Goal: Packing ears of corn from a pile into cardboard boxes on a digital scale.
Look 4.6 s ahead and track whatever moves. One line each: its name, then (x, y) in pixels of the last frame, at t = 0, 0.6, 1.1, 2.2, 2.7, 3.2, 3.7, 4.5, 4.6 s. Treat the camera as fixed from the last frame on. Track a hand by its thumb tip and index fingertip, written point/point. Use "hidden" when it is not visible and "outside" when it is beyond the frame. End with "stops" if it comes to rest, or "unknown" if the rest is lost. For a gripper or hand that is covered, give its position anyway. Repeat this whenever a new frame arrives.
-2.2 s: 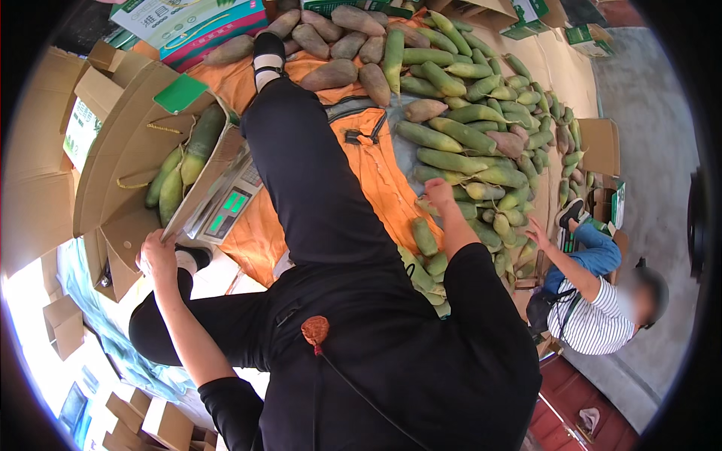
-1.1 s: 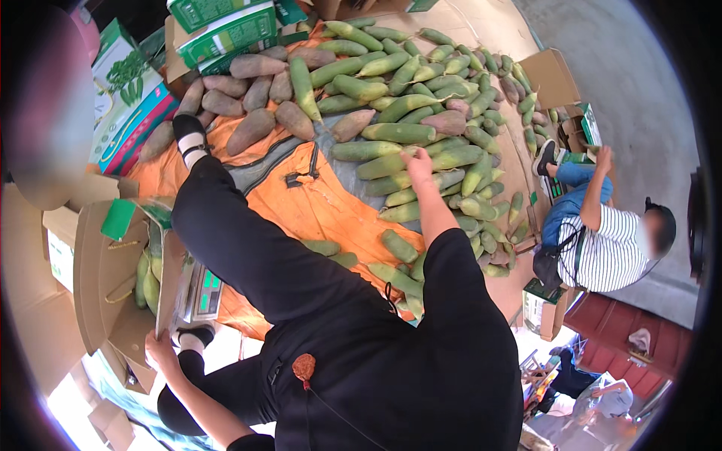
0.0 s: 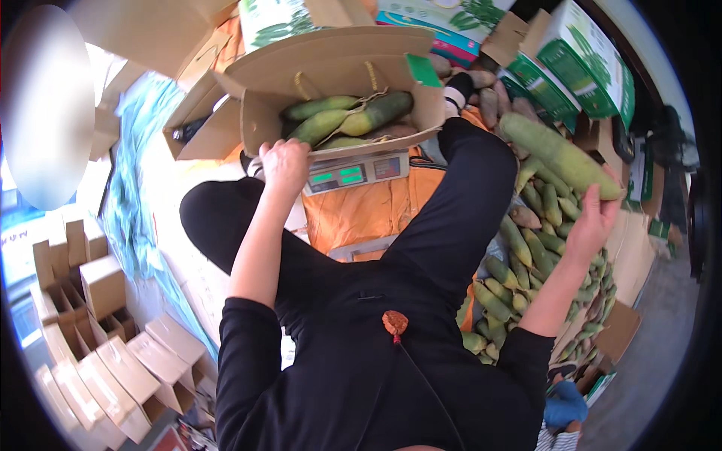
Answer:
green and white cardboard box with rope handles: (333, 101) (336, 100) (333, 99) (332, 104) (311, 93) (170, 122) (163, 271) (247, 330) (238, 342)
long green radish: (558, 156) (376, 110) (352, 135) (362, 135) (355, 128) (226, 130) (196, 259) (276, 329) (274, 331)
left hand: (310, 159)/(305, 157) (280, 167)/(274, 140) (238, 149)/(227, 128) (268, 116)/(264, 113) (251, 103)/(245, 105) (122, 155)/(140, 150) (158, 302)/(167, 304) (221, 339)/(211, 343) (232, 337)/(222, 339)
right hand: (595, 184)/(604, 166) (381, 87)/(374, 57) (463, 78)/(463, 59) (447, 89)/(440, 79) (462, 68)/(458, 53) outside (165, 194)/(174, 191) (199, 263)/(200, 257) (194, 217)/(193, 210)

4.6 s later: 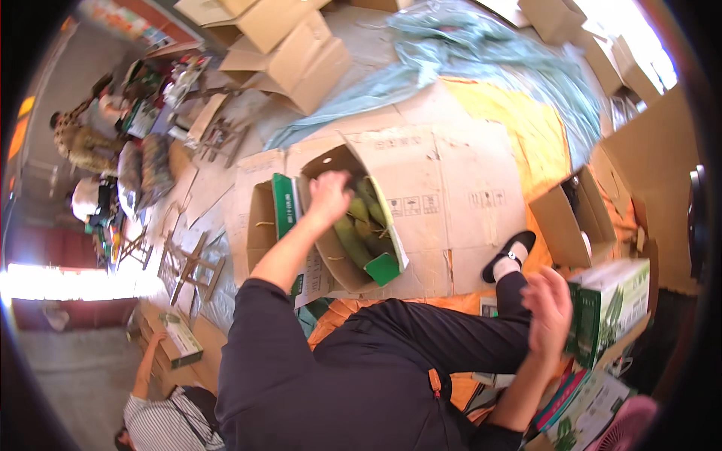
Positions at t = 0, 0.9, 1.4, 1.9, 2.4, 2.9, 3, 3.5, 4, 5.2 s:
green and white cardboard box with rope handles: (355, 220) (341, 218) (337, 220) (337, 220) (337, 220) (337, 220) (337, 220) (337, 220) (337, 220) hidden
long green radish: (351, 240) (332, 235) (332, 235) (332, 235) (332, 235) (332, 235) (332, 235) (332, 235) hidden hidden
left hand: (351, 196)/(348, 178) (341, 281)/(342, 279) (331, 285)/(330, 282) (340, 295)/(339, 287) (352, 312)/(354, 304) (380, 310)/(378, 303) (380, 309)/(380, 304) (385, 307)/(387, 301) (413, 300)/(420, 288) (551, 347)/(563, 345)
right hand: (544, 286)/(545, 271) (568, 389)/(571, 379) (558, 401)/(561, 392) (546, 388)/(548, 381) (537, 389)/(538, 384) (532, 394)/(533, 389) (532, 393)/(533, 388) (529, 394)/(530, 390) (529, 400)/(533, 394) outside

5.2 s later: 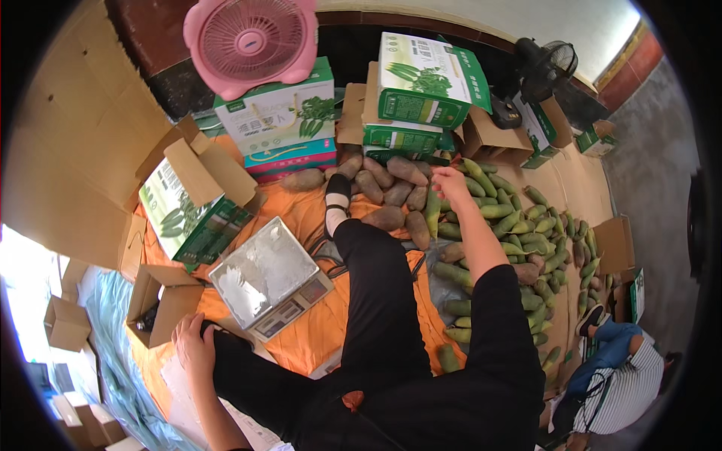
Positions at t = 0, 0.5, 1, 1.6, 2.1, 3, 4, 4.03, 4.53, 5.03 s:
green and white cardboard box with rope handles: (426, 79) (428, 79) (420, 78) (437, 113) (448, 108) (206, 283) (232, 258) (232, 255) (239, 259) (228, 266)
left hand: (209, 330)/(200, 318) (205, 334)/(196, 324) (204, 334)/(196, 323) (201, 338)/(192, 328) (199, 342)/(190, 334) (184, 351)/(178, 336) (230, 320)/(225, 313) (228, 320)/(224, 315) (236, 317)/(231, 312) (225, 325)/(221, 318)
right hand: (433, 176)/(431, 172) (457, 117)/(467, 120) (441, 104)/(442, 109) (467, 142)/(468, 146) (472, 183)/(473, 177) (307, 253)/(302, 254) (422, 233)/(417, 226) (431, 241)/(427, 234) (454, 337)/(454, 339) (479, 301)/(483, 301)

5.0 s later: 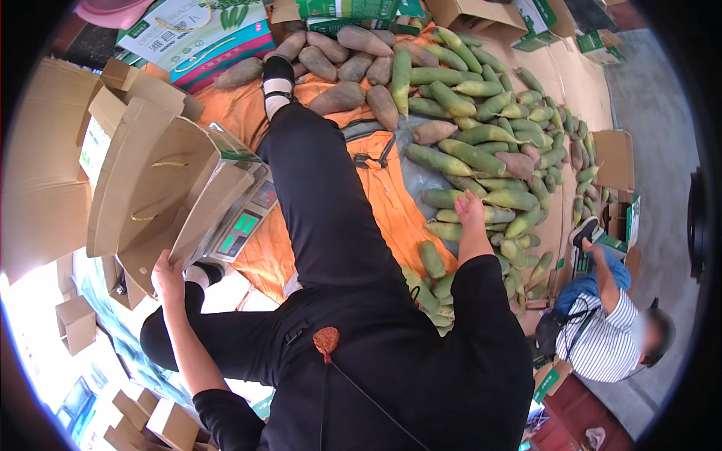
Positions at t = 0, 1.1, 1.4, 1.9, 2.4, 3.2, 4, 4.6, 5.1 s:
green and white cardboard box with rope handles: (169, 194) (169, 193) (168, 194) (164, 178) (166, 185) (169, 191) (168, 195) (168, 193) (165, 201)
green radish: (465, 184) (424, 109) (226, 64) hidden hidden hidden hidden (202, 213) (202, 213)
green radish: (438, 160) (438, 160) (438, 160) (438, 160) (438, 160) (438, 160) (436, 153) (365, 74) (196, 157)
left hand: (178, 261)/(172, 255) (183, 254)/(181, 246) (184, 253)/(183, 245) (187, 254)/(182, 246) (184, 254)/(180, 249) (180, 261)/(175, 254) (184, 260)/(180, 256) (187, 255)/(184, 250) (191, 261)/(191, 252)
right hand: (466, 191)/(471, 191) (464, 90)/(460, 102) (244, 2)/(240, 26) (138, 234)/(145, 230) (328, 68)/(327, 66) (475, 172)/(477, 175) (481, 150)/(472, 148) (421, 42)/(408, 63) (138, 135)/(154, 155)

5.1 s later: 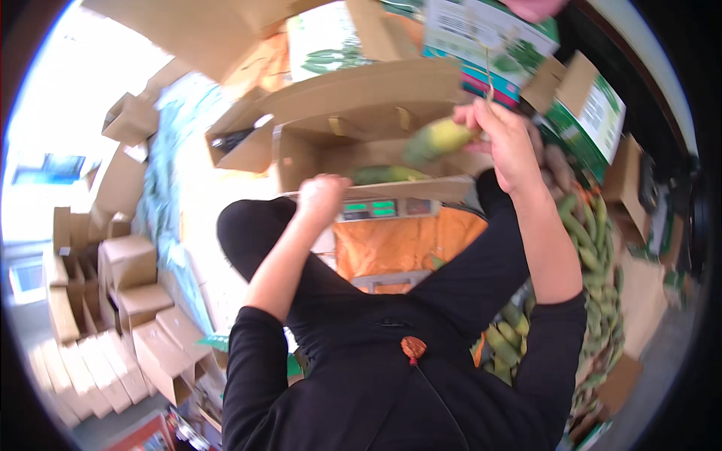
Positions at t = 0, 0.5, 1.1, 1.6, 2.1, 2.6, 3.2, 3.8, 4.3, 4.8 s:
green and white cardboard box with rope handles: (367, 133) (380, 141) (380, 131) (380, 133) (375, 140) (372, 139) (376, 139) (378, 130) (384, 130) (384, 131)
green radish: (438, 140) (390, 149) stops
thick green radish: (515, 319) (515, 319) (515, 319) hidden hidden hidden (581, 221) (420, 159) stops
right hand: (481, 102)/(471, 125) (494, 138)/(488, 127) (530, 303)/(529, 303) (502, 316)/(509, 308) (498, 313)/(502, 304) (515, 307)/(524, 298) (600, 244)/(618, 234) (454, 162)/(466, 133) (564, 244)/(568, 235) (489, 328)/(491, 329)

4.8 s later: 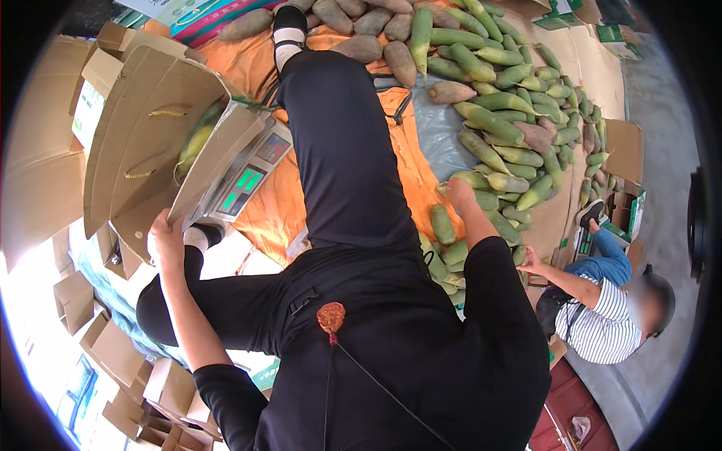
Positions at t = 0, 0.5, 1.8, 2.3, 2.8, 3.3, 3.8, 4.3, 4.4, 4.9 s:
green and white cardboard box with rope handles: (169, 141) (165, 138) (166, 150) (166, 148) (165, 163) (164, 148) stops
green radish: (472, 180) (472, 180) (474, 144) (413, 32) (158, 144) (176, 170) stops
green radish: hidden hidden (466, 187) (466, 187) (466, 187) (466, 187) (466, 187) (466, 187) (466, 187) (442, 151)
left hand: (177, 220)/(174, 213) (183, 220)/(179, 215) (188, 215)/(185, 211) (185, 213)/(186, 206) (187, 214)/(188, 207) (183, 215)/(179, 210) (182, 217)/(178, 210) (183, 217)/(181, 212) stops
right hand: (446, 188)/(449, 186) (438, 199)/(439, 190) (469, 163)/(467, 149) (449, 33)/(451, 8) (89, 147)/(70, 138) (333, 18)/(328, 10) (434, 188)/(437, 180) (430, 221)/(439, 207) (430, 223)/(439, 210) (445, 155)/(452, 136)

